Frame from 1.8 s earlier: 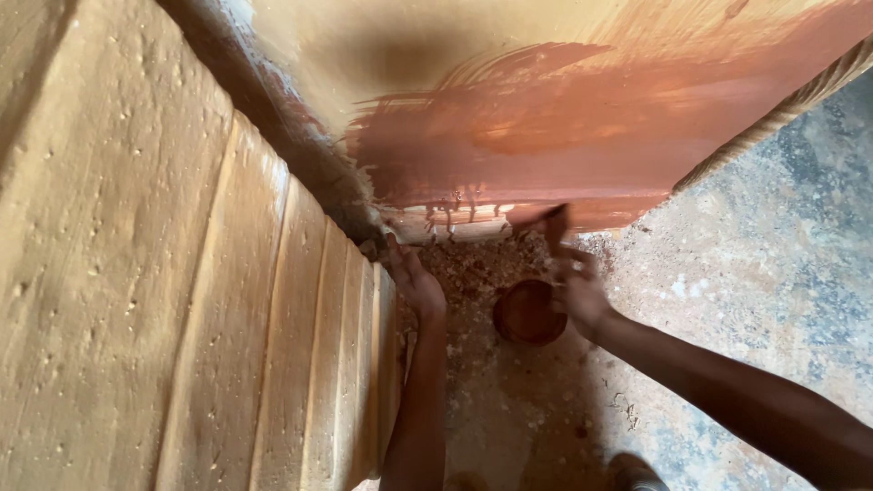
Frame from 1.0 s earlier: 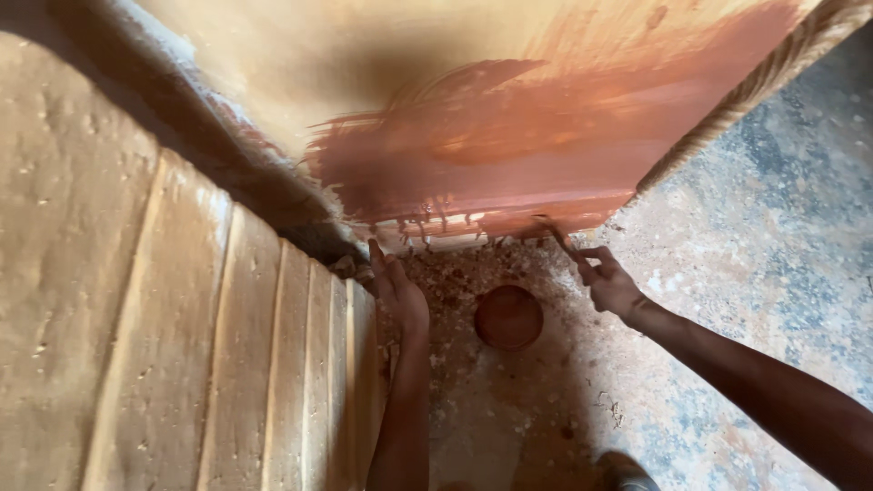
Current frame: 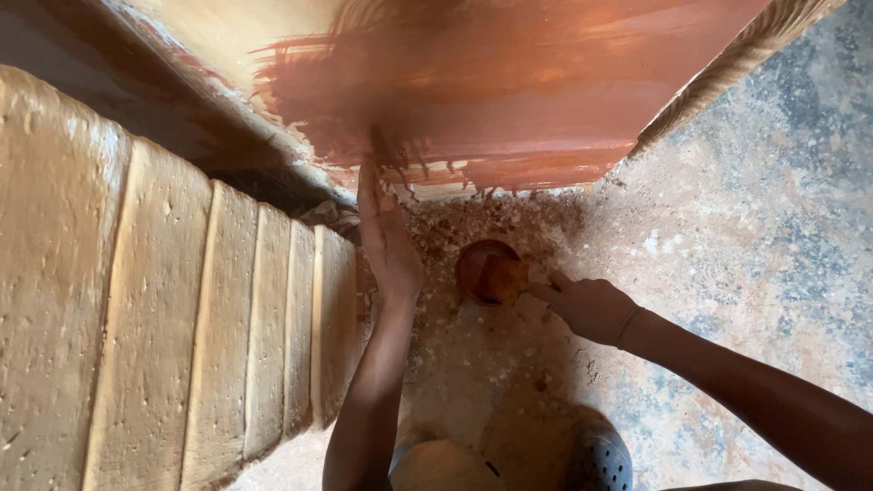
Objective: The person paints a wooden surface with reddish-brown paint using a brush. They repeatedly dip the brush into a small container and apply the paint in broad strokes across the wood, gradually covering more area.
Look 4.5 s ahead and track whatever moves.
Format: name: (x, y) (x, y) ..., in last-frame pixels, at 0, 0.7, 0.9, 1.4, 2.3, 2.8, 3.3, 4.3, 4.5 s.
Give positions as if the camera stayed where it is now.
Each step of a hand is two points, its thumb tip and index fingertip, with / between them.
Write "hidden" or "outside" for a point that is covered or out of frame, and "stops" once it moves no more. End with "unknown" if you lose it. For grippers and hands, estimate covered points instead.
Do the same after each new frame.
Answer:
flat paintbrush with wooden handle: (516, 281) (524, 272) (522, 279) (517, 287) (532, 58) (655, 57) (435, 31) (449, 105) (532, 44)
left hand: (386, 199)/(363, 159) (369, 190)/(346, 144) (388, 194)/(355, 137) (382, 202)/(355, 150) outside (294, 36)/outside (241, 18)/outside (332, 61)/outside (330, 47)/outside
right hand: (558, 312)/(530, 285) (570, 295)/(553, 279) (562, 298)/(538, 285) (560, 298)/(548, 292) (613, 171)/(591, 100) (607, 143)/(619, 123) (488, 155)/(491, 97) (475, 216)/(478, 152) (566, 178)/(568, 113)

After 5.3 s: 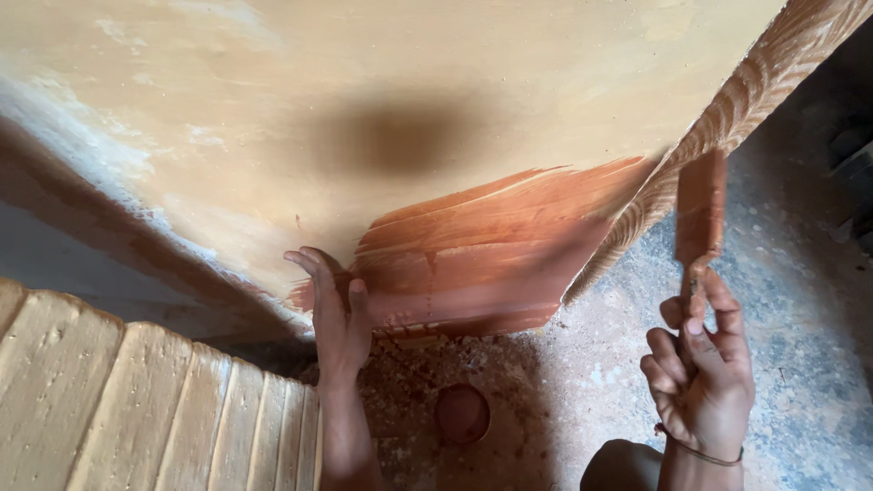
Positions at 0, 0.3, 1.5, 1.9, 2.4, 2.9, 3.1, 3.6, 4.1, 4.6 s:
flat paintbrush with wooden handle: (698, 239) (633, 240) (663, 258) (531, 278) (381, 325) (366, 277) (446, 249) (352, 351) (612, 221) (384, 320)
left hand: (357, 277)/(298, 244) (357, 279)/(299, 244) (352, 282)/(304, 241) (350, 275)/(299, 239) (286, 288)/(250, 263) (294, 288)/(272, 265) (288, 289)/(261, 264) (289, 292)/(263, 268) (298, 289)/(266, 267) (295, 285)/(262, 265)
right hand: (689, 325)/(706, 276) (610, 307)/(630, 278) (634, 312)/(657, 286) (522, 335)/(534, 303) (396, 383)/(394, 349) (434, 347)/(415, 302) (467, 354)/(455, 305) (387, 389)/(373, 359) (620, 352)/(625, 297) (402, 381)/(394, 338)

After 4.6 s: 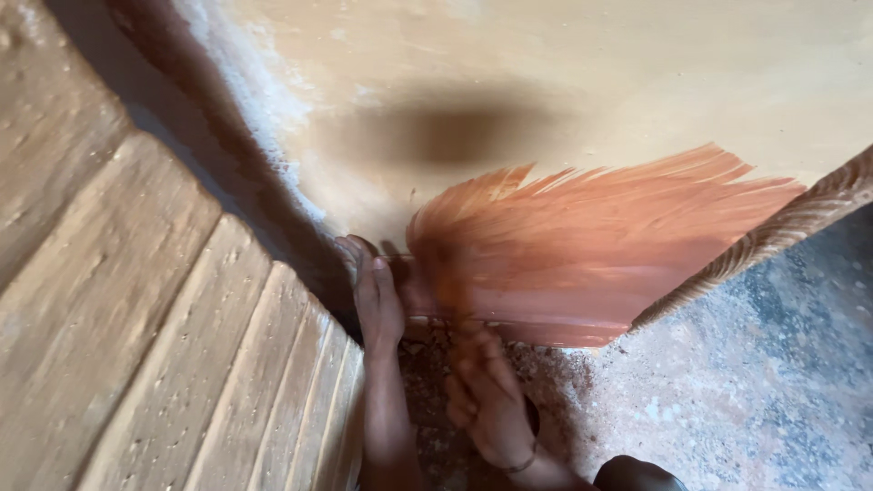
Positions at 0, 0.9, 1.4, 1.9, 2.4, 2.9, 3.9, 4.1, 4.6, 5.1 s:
flat paintbrush with wooden handle: (457, 303) (756, 237) (583, 248) (766, 259) (471, 300) (780, 284) (452, 216) (492, 184) (413, 310) (513, 164)
left hand: (380, 256)/(349, 234) (380, 254)/(348, 235) (382, 251)/(344, 231) (383, 253)/(342, 234) (382, 256)/(351, 233) (378, 258)/(353, 234) (364, 275)/(357, 252) (361, 277)/(360, 255) (357, 287)/(363, 261) (364, 283)/(368, 273)
right hand: (468, 363)/(464, 321) (720, 325)/(740, 300) (641, 326)/(629, 310) (738, 332)/(756, 302) (509, 350)/(495, 323) (740, 331)/(750, 345) (505, 309)/(488, 262) (523, 328)/(519, 262) (444, 352)/(430, 327) (530, 312)/(530, 247)

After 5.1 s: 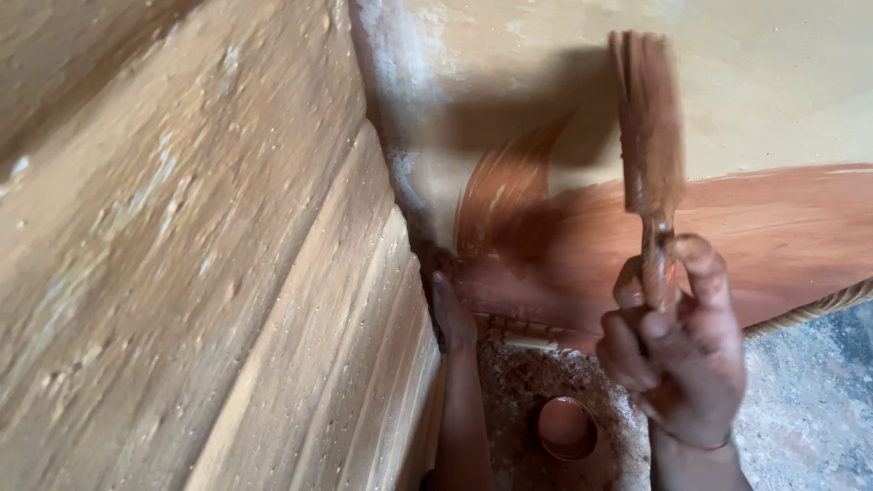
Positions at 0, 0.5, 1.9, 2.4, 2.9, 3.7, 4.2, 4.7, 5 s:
flat paintbrush with wooden handle: (653, 177) (501, 321) (555, 276) (569, 270) (584, 326) (581, 351) (757, 339) (555, 330) (713, 346)
left hand: (435, 274)/(434, 265) (435, 277)/(438, 262) (442, 275)/(434, 249) (460, 267)/(435, 249) (512, 279)/(460, 243) (503, 270)/(455, 242) (527, 297)/(497, 256) (527, 309)/(503, 263) (539, 309)/(508, 266)
right hand: (648, 319)/(660, 257) (512, 377)/(503, 338) (596, 345)/(579, 296) (575, 347)/(574, 309) (591, 386)/(590, 352) (576, 397)/(593, 366) (712, 382)/(744, 368) (564, 384)/(554, 365) (692, 390)/(708, 373)

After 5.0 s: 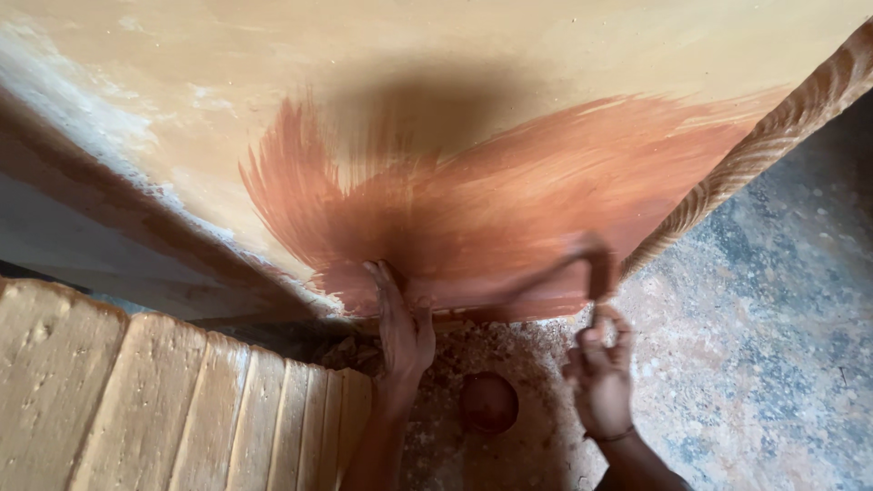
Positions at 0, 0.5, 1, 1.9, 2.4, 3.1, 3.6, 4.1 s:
flat paintbrush with wooden handle: (602, 282) (558, 288) (546, 291) (544, 283) (562, 276) (667, 233) (593, 315) (758, 185)
left hand: (424, 296)/(376, 261) (423, 296)/(374, 263) (438, 291)/(398, 259) (427, 294)/(402, 271) (430, 293)/(407, 263) (447, 302)/(412, 257) (453, 301)/(413, 255) (453, 311)/(416, 263)
right hand: (591, 333)/(602, 311) (550, 342)/(564, 309) (563, 358)/(564, 315) (560, 344)/(555, 309) (571, 333)/(579, 295) (664, 320)/(676, 276) (606, 351)/(600, 333) (725, 307)/(764, 242)

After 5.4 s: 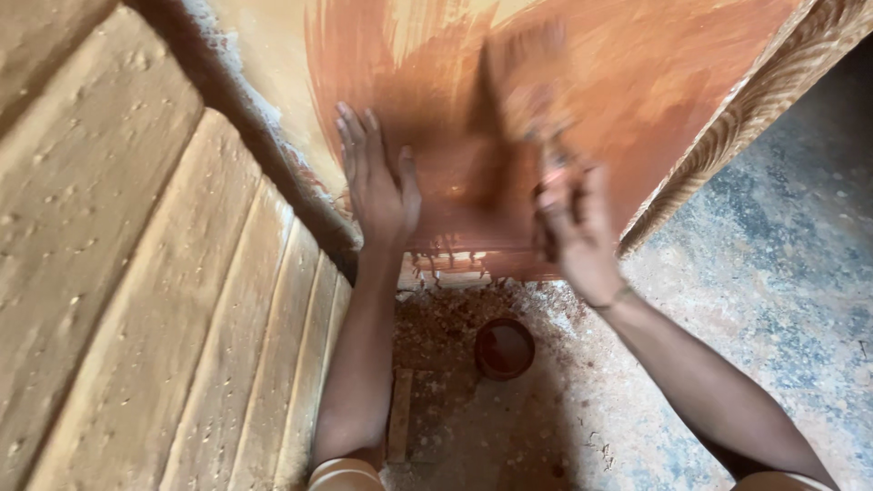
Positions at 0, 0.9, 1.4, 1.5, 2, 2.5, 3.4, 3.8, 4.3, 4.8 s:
flat paintbrush with wooden handle: (537, 109) (494, 123) (434, 225) (434, 253) (465, 138) (481, 217) (594, 116) (513, 272) (603, 120) (540, 245)
left hand: (403, 149)/(364, 106) (389, 167)/(366, 124) (375, 165)/(371, 131) (373, 164)/(370, 130) (370, 163)/(363, 123) (399, 160)/(361, 130) (417, 164)/(368, 133) (421, 163)/(372, 132) (433, 166)/(384, 128) (435, 174)/(392, 134)
right hand: (548, 195)/(558, 164) (525, 184)/(522, 149) (453, 262)/(451, 248) (454, 284)/(441, 261) (503, 160)/(501, 162) (501, 262)/(503, 249) (594, 191)/(605, 157) (522, 292)/(520, 280) (617, 199)/(631, 172) (549, 288)/(551, 265)

